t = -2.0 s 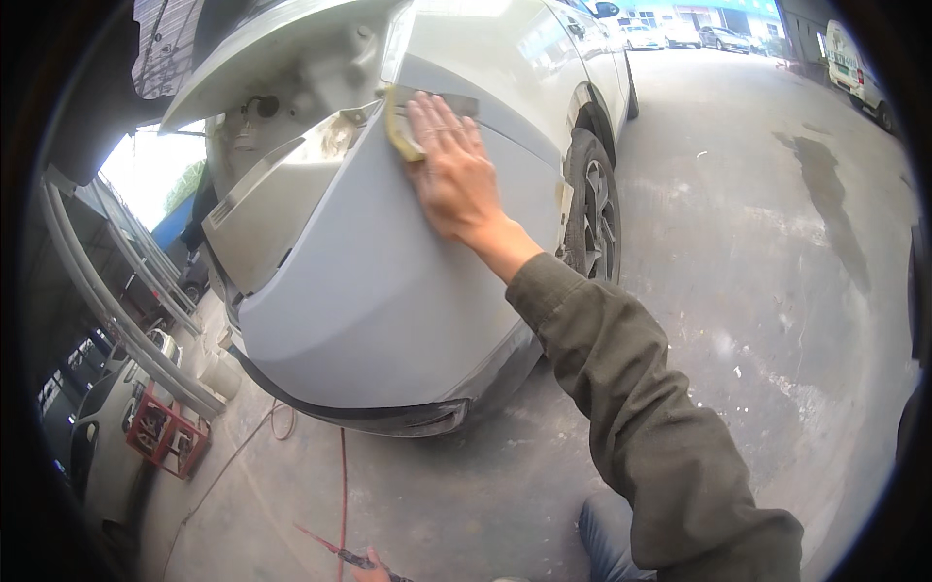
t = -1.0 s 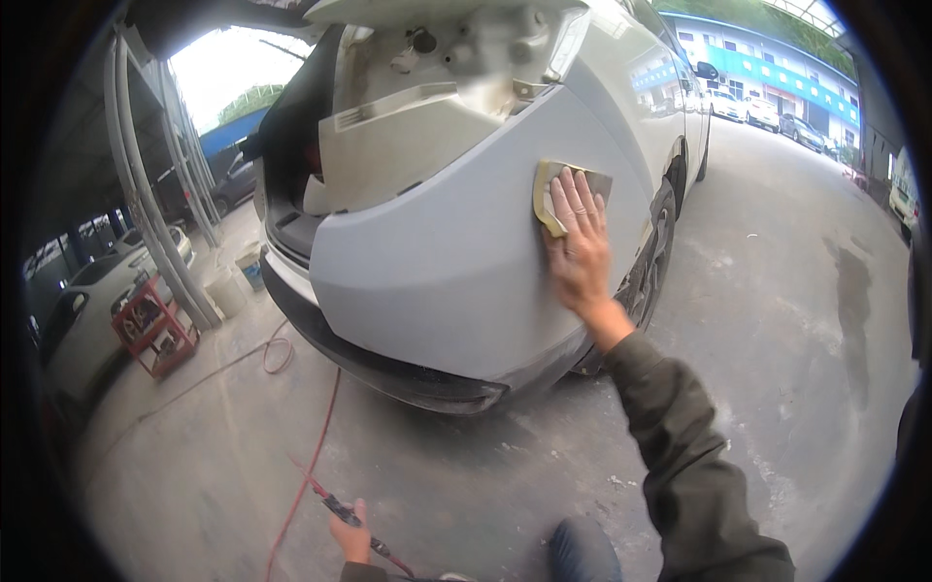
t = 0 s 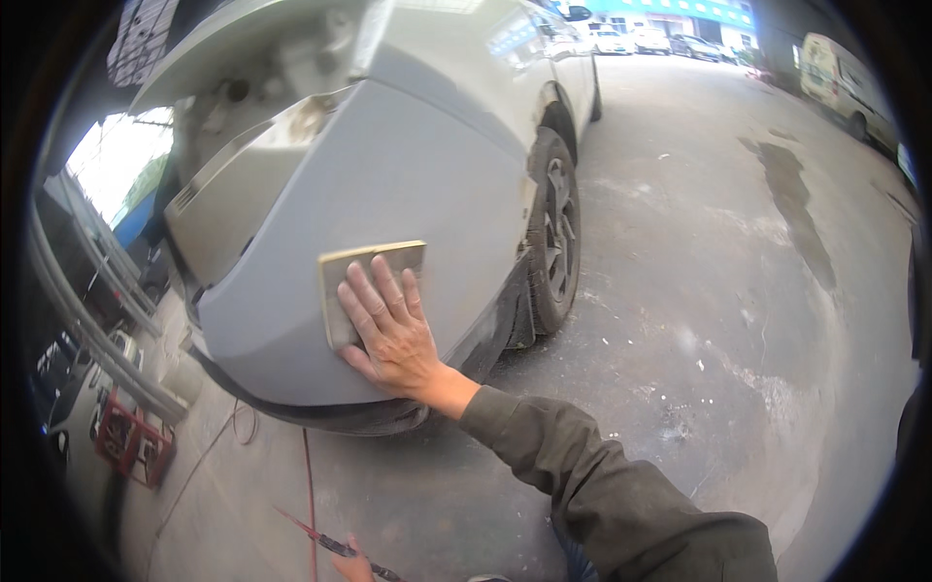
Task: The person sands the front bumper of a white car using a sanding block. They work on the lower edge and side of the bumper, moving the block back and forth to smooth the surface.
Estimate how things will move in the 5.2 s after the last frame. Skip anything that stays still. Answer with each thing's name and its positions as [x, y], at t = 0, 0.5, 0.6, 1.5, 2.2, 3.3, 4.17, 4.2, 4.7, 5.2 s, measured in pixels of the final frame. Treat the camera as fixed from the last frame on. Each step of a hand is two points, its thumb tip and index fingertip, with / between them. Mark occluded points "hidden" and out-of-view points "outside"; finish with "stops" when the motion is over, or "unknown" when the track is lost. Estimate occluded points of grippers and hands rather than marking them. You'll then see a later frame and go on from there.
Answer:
yellow and grey sanding sponge: [371, 291] [477, 236] [510, 202] [498, 469] [624, 457] [589, 470] [388, 402] [382, 404] [371, 402] [375, 365]
air blow gun with red nozzle and hose: [336, 547] [330, 530] [324, 530] [372, 541] [508, 486] [402, 522] [343, 552] [345, 551] [347, 549] [352, 541]
left hand: [350, 541]/[345, 546] [351, 539]/[344, 545] [350, 536]/[343, 543] [379, 525]/[376, 532] [523, 493]/[505, 496] [418, 512]/[406, 517] [358, 536]/[357, 542] [358, 537]/[357, 543] [361, 536]/[359, 542] [366, 528]/[365, 534]
right hand: [347, 330]/[353, 261] [449, 252]/[484, 214] [491, 214]/[518, 189] [513, 458]/[507, 454] [637, 436]/[624, 447] [593, 460]/[586, 455] [413, 398]/[378, 386] [399, 406]/[361, 392] [384, 406]/[346, 391] [387, 366]/[379, 328]

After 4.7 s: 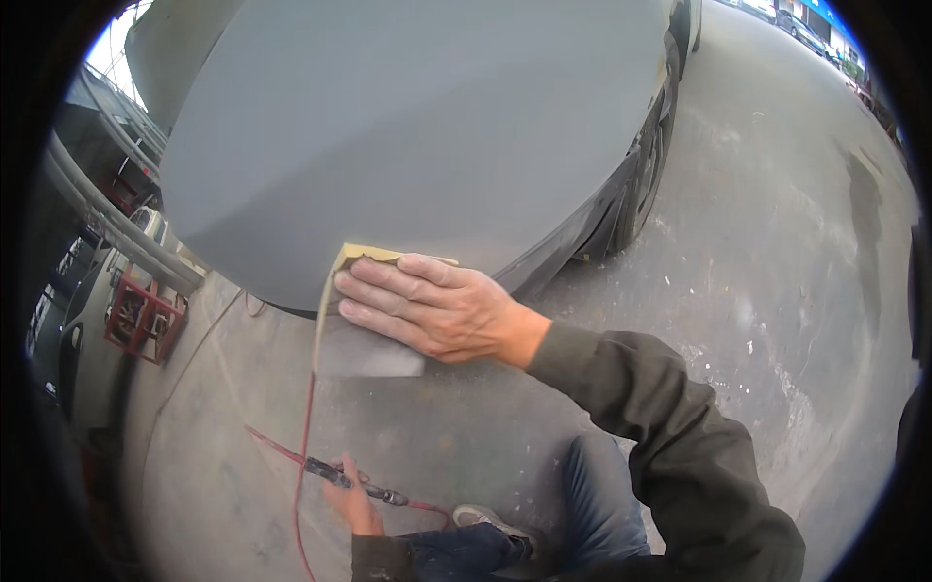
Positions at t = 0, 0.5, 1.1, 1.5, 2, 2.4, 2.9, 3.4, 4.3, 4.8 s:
yellow and grey sanding sponge: [379, 313] [393, 259] [503, 144] [496, 157] [612, 108] [625, 85] [638, 83] [611, 106] [375, 158] [282, 198]
air blow gun with red nozzle and hose: [328, 471] [335, 463] [344, 454] [332, 459] [295, 473] [306, 451] [301, 453] [297, 449] [329, 440] [333, 436]
left hand: [346, 458]/[343, 464] [353, 449]/[351, 455] [363, 438]/[359, 445] [349, 443]/[349, 450] [306, 455]/[315, 466] [322, 436]/[328, 444] [317, 439]/[323, 448] [319, 439]/[328, 443] [345, 429]/[345, 438] [347, 423]/[341, 431]
right hand: [397, 320]/[344, 294] [411, 261]/[409, 203] [482, 165]/[542, 78] [475, 206]/[539, 111] [557, 115]/[641, 81] [589, 86]/[646, 74] [602, 80]/[651, 86] [577, 111]/[629, 97] [400, 198]/[381, 92] [315, 230]/[253, 143]

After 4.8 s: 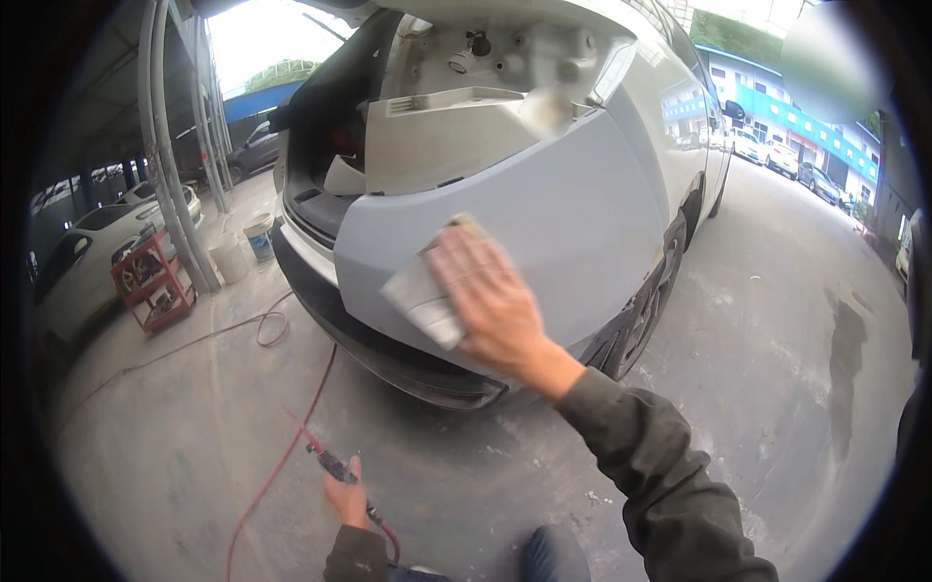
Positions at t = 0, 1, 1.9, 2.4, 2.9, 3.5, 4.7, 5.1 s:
yellow and grey sanding sponge: [443, 284] [444, 266] [513, 213] [475, 237] [498, 241] [515, 227] [561, 193] [614, 176]
air blow gun with red nozzle and hose: [335, 467] [332, 474] [323, 484] [329, 480] [338, 479] [345, 481] [323, 471] [323, 470]
right hand: [449, 309]/[442, 246] [474, 291]/[427, 230] [522, 234]/[526, 173] [493, 251]/[484, 193] [520, 249]/[477, 216] [542, 236]/[489, 199] [565, 217]/[592, 159] [603, 188]/[639, 150]

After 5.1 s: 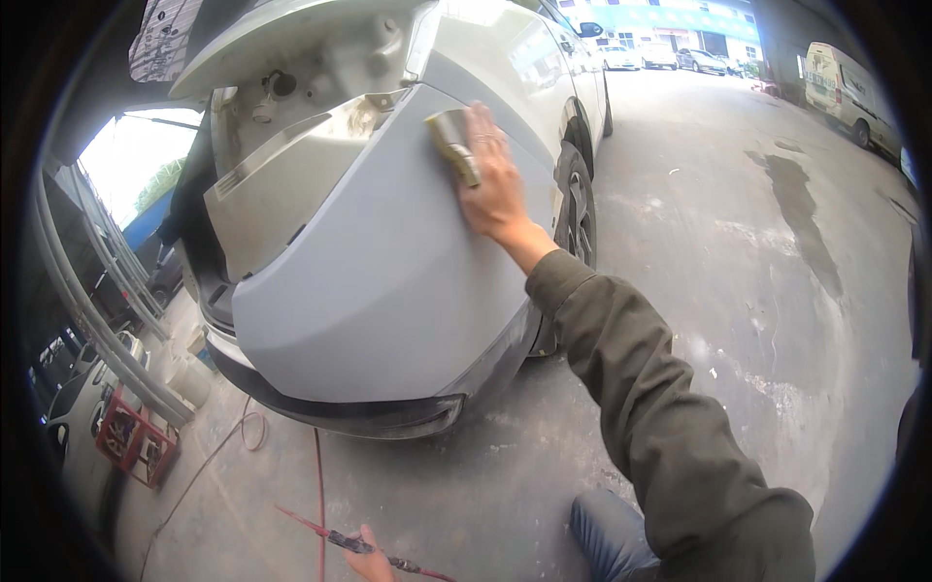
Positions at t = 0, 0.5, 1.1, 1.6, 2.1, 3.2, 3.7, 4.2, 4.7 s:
yellow and grey sanding sponge: [457, 143] [502, 165] [392, 349] [484, 195] [274, 355] [283, 370] [281, 373] [305, 368] [286, 361]
air blow gun with red nozzle and hose: [348, 543] [342, 547] [363, 526] [370, 527] [377, 511] [377, 501] [368, 515] [363, 522] [372, 517]
left hand: [359, 528]/[359, 537] [360, 535]/[352, 535] [376, 513]/[374, 522] [382, 513]/[371, 520] [383, 498]/[371, 507] [383, 492]/[374, 502] [372, 505]/[365, 515] [366, 510]/[360, 519] [377, 506]/[366, 514]
right hand: [452, 161]/[471, 105] [489, 169]/[515, 136] [398, 363]/[376, 320] [461, 211]/[489, 164] [280, 370]/[248, 341] [305, 372]/[251, 351] [308, 372]/[253, 350] [337, 363]/[272, 356] [304, 350]/[257, 350]

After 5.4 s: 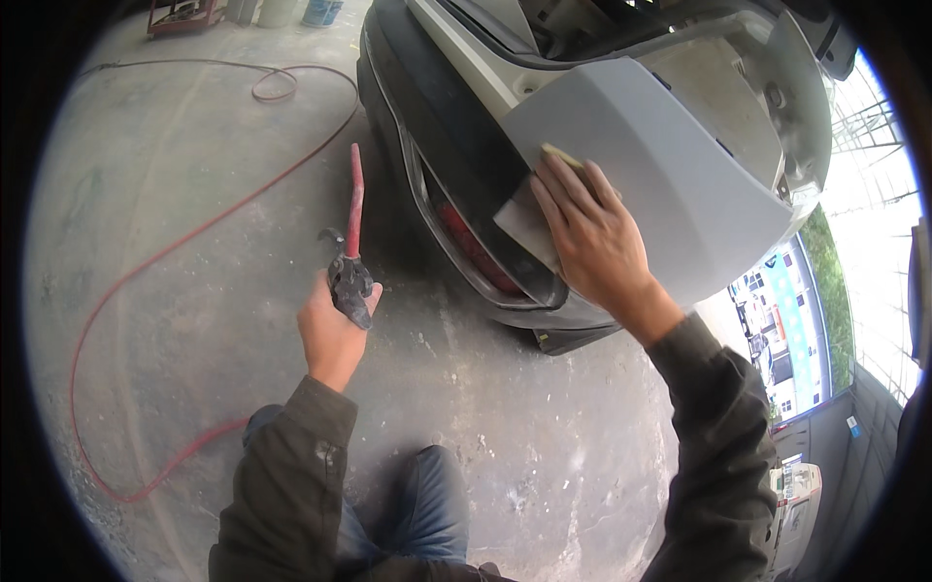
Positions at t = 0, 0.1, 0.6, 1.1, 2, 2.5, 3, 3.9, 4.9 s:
yellow and grey sanding sponge: [548, 208] [557, 224] [582, 270] [703, 300] [685, 278] [693, 279] [656, 397] [565, 441] hidden
air blow gun with red nozzle and hose: [349, 287] [347, 282] [331, 289] [488, 442] [480, 424] [551, 426] [559, 456] [617, 435] [610, 417]
left hand: [376, 284]/[349, 275] [376, 283]/[348, 273] [359, 289]/[331, 277] [492, 449]/[484, 428] [500, 416]/[488, 423] [576, 420]/[562, 434] [577, 449]/[567, 459] [623, 450]/[605, 423] [574, 189]/[505, 161]
right hand: [561, 233]/[541, 173] [570, 248]/[553, 190] [590, 289]/[582, 243] [681, 293]/[727, 278] [682, 289]/[714, 261] [684, 285]/[714, 264] [653, 404]/[658, 383] [600, 441]/[576, 426] [592, 446]/[583, 440]

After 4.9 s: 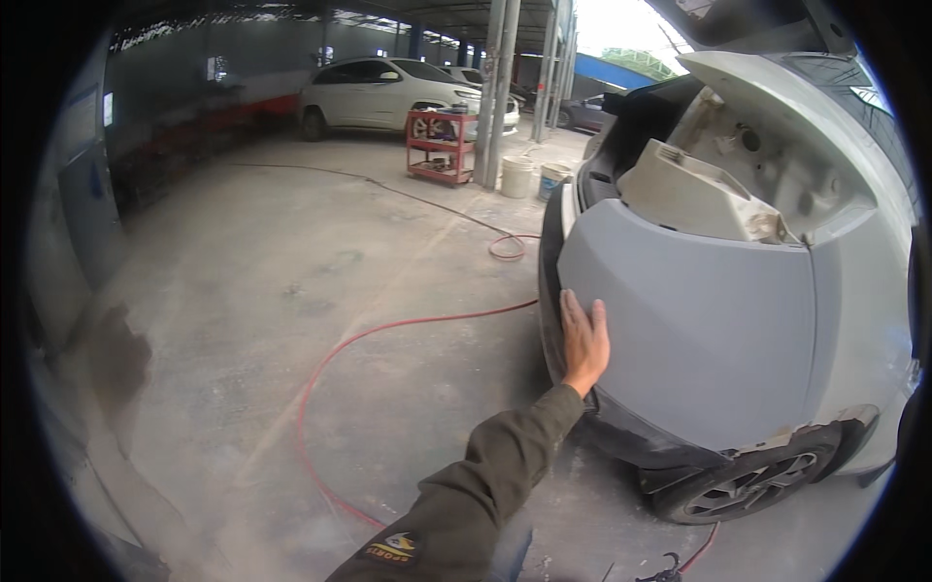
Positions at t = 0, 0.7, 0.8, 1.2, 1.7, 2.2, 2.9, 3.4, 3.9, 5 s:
yellow and grey sanding sponge: hidden outside [628, 580] [610, 548] [631, 563] [659, 531] [644, 523] [711, 522] [704, 413] [697, 412]
air blow gun with red nozzle and hose: [667, 573] [631, 565] [628, 555] [604, 531] [510, 492] [484, 506] [508, 533] [460, 521] [426, 509] [441, 514]
left hand: [598, 303]/[566, 291] [618, 529]/[622, 500] [613, 558]/[617, 527] [605, 561]/[599, 547] [530, 523]/[523, 495] [505, 513]/[499, 520] [526, 548]/[514, 549] [483, 531]/[480, 533] [453, 519]/[447, 526] [464, 522]/[454, 537]
right hand: outside [626, 581]/[600, 576] [625, 577]/[600, 570] [604, 555]/[580, 556] [633, 567]/[610, 574] [653, 537]/[647, 533] [637, 529]/[628, 532] [701, 520]/[699, 520] [688, 388]/[723, 424] [681, 392]/[717, 423]

